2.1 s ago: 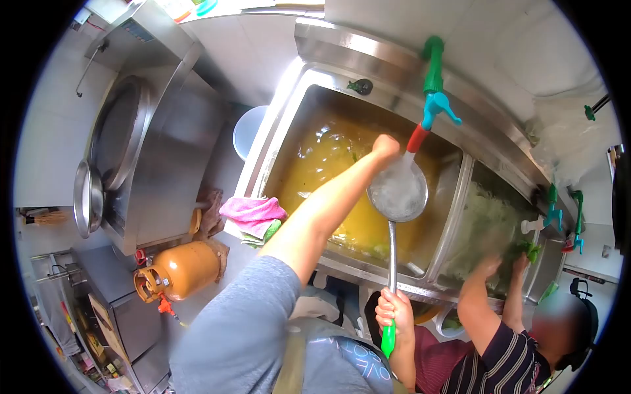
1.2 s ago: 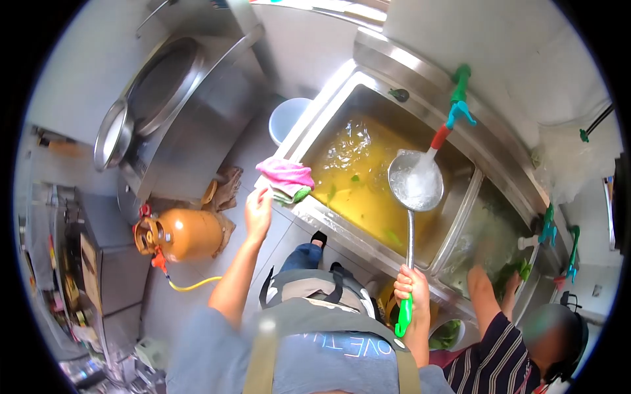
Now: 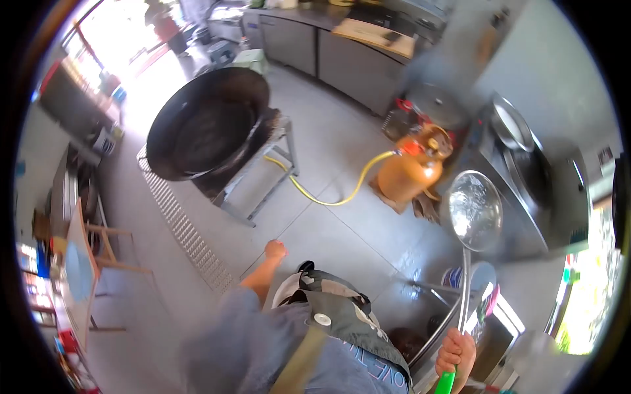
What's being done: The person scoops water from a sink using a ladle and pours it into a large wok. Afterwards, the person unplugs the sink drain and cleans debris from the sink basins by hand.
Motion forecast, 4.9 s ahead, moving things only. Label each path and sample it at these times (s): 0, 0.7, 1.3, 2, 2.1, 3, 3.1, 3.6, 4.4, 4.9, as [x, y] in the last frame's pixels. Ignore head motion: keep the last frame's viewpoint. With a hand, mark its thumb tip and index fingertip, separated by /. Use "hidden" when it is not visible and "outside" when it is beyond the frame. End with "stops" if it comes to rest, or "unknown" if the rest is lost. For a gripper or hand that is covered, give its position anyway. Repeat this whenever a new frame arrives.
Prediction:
steel ladle with green handle: [473, 219] [193, 97] [204, 67] [447, 101] [515, 168] [469, 372] [469, 374] hidden hidden [477, 376]
left hand: [283, 244]/[284, 246] [239, 284]/[239, 284] [242, 287]/[243, 289] [249, 265]/[247, 266] [251, 257]/[250, 258] [315, 259]/[313, 258] [314, 261]/[312, 260] [313, 263]/[311, 264] [308, 263]/[307, 264] [310, 259]/[308, 258]
right hand: [458, 330]/[460, 341] [239, 138]/[248, 136] [258, 119]/[265, 116] [409, 212]/[407, 218] [442, 254]/[438, 260] [465, 381]/[461, 387] [465, 382]/[462, 384] [470, 356]/[465, 357] [464, 362]/[458, 367] [460, 373]/[453, 379]

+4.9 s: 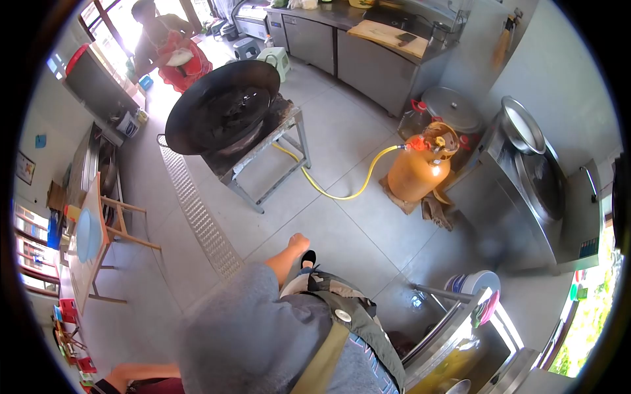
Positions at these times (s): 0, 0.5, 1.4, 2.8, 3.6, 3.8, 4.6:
steel ladle with green handle: [458, 388] outside [468, 384] [216, 76] [227, 61] [339, 57] outside
left hand: [303, 242]/[302, 241] [304, 238]/[304, 238] [301, 239]/[303, 237] [233, 262]/[235, 261] [233, 253]/[235, 249] [240, 250]/[243, 246] [319, 254]/[323, 253]
right hand: [440, 381]/[431, 387] outside outside [242, 116]/[249, 119] [281, 118]/[293, 121] [348, 186]/[358, 195] outside

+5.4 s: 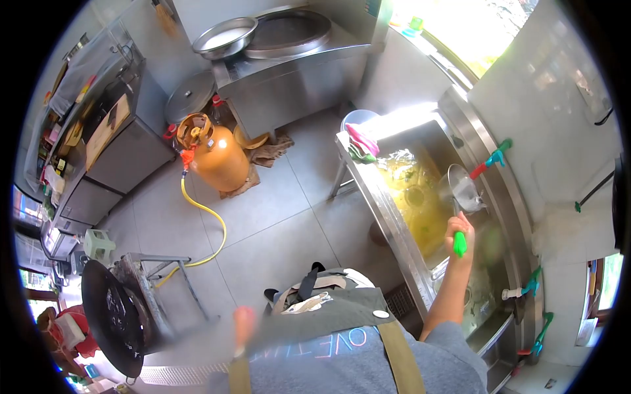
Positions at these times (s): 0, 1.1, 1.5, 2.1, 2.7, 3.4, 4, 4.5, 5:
steel ladle with green handle: [462, 191] hidden hidden hidden [455, 203] [419, 170] [130, 232] [81, 326] [76, 318]

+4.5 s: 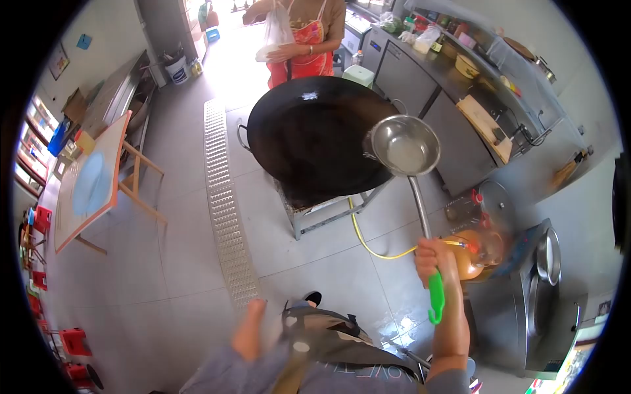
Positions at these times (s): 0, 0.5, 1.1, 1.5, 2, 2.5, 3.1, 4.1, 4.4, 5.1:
steel ladle with green handle: [406, 152] [384, 110] [420, 120] [274, 215] [416, 214] [508, 354] [209, 237] [107, 310] [99, 294] [94, 250]
pair of wooden chopsticks: hidden hidden hidden hidden hidden hidden hidden hidden [76, 203] [92, 199]
left hand: [261, 306]/[259, 305] [258, 310]/[257, 309] [265, 298]/[264, 295] [325, 278]/[336, 278] [354, 309]/[359, 303] [398, 323]/[399, 321] [273, 288]/[280, 292] [117, 299]/[117, 301] [104, 298]/[104, 298] [91, 260]/[100, 260]
right hand: [422, 240]/[432, 249] [388, 192]/[394, 199] [417, 228]/[423, 237] [344, 299]/[350, 305] [401, 341]/[398, 344] outside [316, 289]/[309, 292] [80, 236]/[81, 230] [78, 212]/[81, 205] [91, 246]/[93, 245]

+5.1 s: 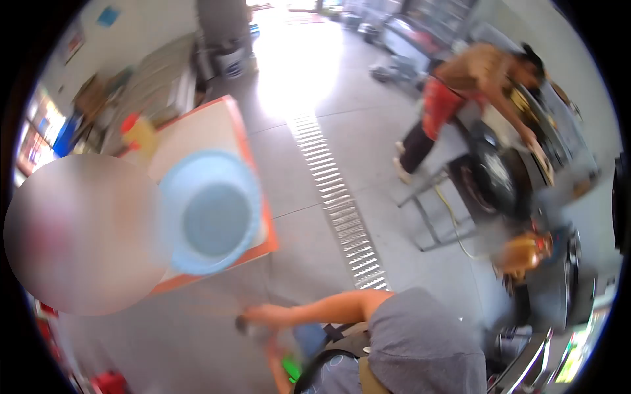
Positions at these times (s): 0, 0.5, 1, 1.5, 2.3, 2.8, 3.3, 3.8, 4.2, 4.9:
steel ladle with green handle: [252, 327] [434, 218] [465, 187] [459, 231] [440, 224] [439, 215] [435, 218] [440, 217] [441, 215] [438, 226]
pair of wooden chopsticks: [310, 252] [476, 239] [518, 172] [517, 175] [523, 202] [522, 202] [525, 205] [521, 191] [513, 183] [502, 166]
left hand: [259, 345]/[272, 338] [416, 236]/[426, 242] [458, 201]/[461, 201] [458, 241]/[461, 238] [440, 235]/[443, 233] [439, 226]/[441, 223] [434, 227]/[437, 226] [438, 227]/[441, 226] [441, 227]/[444, 225] [447, 242]/[438, 235]
right hand: [254, 325]/[256, 321] [495, 235]/[471, 238] [531, 188]/[527, 188] [522, 178]/[522, 178] [520, 198]/[520, 198] [522, 203]/[523, 202] [526, 206]/[525, 205] [520, 190]/[519, 189] [515, 185]/[514, 182] [503, 166]/[502, 162]

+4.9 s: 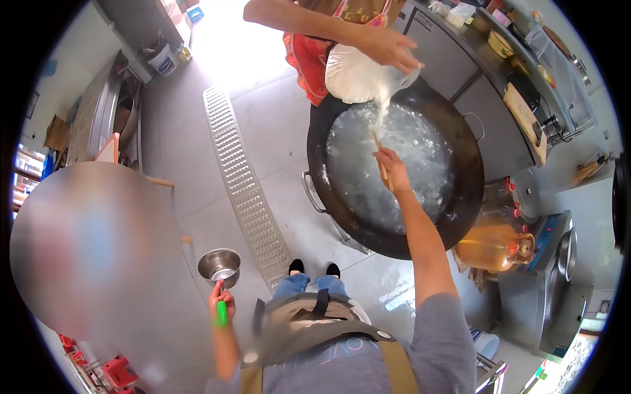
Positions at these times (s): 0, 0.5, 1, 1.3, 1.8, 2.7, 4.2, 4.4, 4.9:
steel ladle with green handle: [219, 270] [220, 277] [229, 272] [228, 263] [223, 253] [216, 249] [228, 274] [222, 274] [212, 271]
pair of wooden chopsticks: [383, 160] [422, 155] [379, 184] [406, 209] [415, 216] [407, 240] [368, 217] [426, 191] [371, 180]
left hand: [224, 291]/[222, 278] [219, 295]/[222, 289] [233, 296]/[231, 285] [227, 280]/[231, 278] [219, 267]/[223, 266] [212, 269]/[217, 262] [225, 286]/[230, 285] [224, 298]/[223, 289] [212, 289]/[217, 287]
right hand: [386, 159]/[383, 153] [417, 151]/[414, 141] [377, 182]/[369, 173] [404, 199]/[400, 194] [411, 212]/[412, 207] [410, 237]/[410, 232] [369, 223]/[368, 214] [427, 185]/[424, 187] [373, 178]/[373, 174]

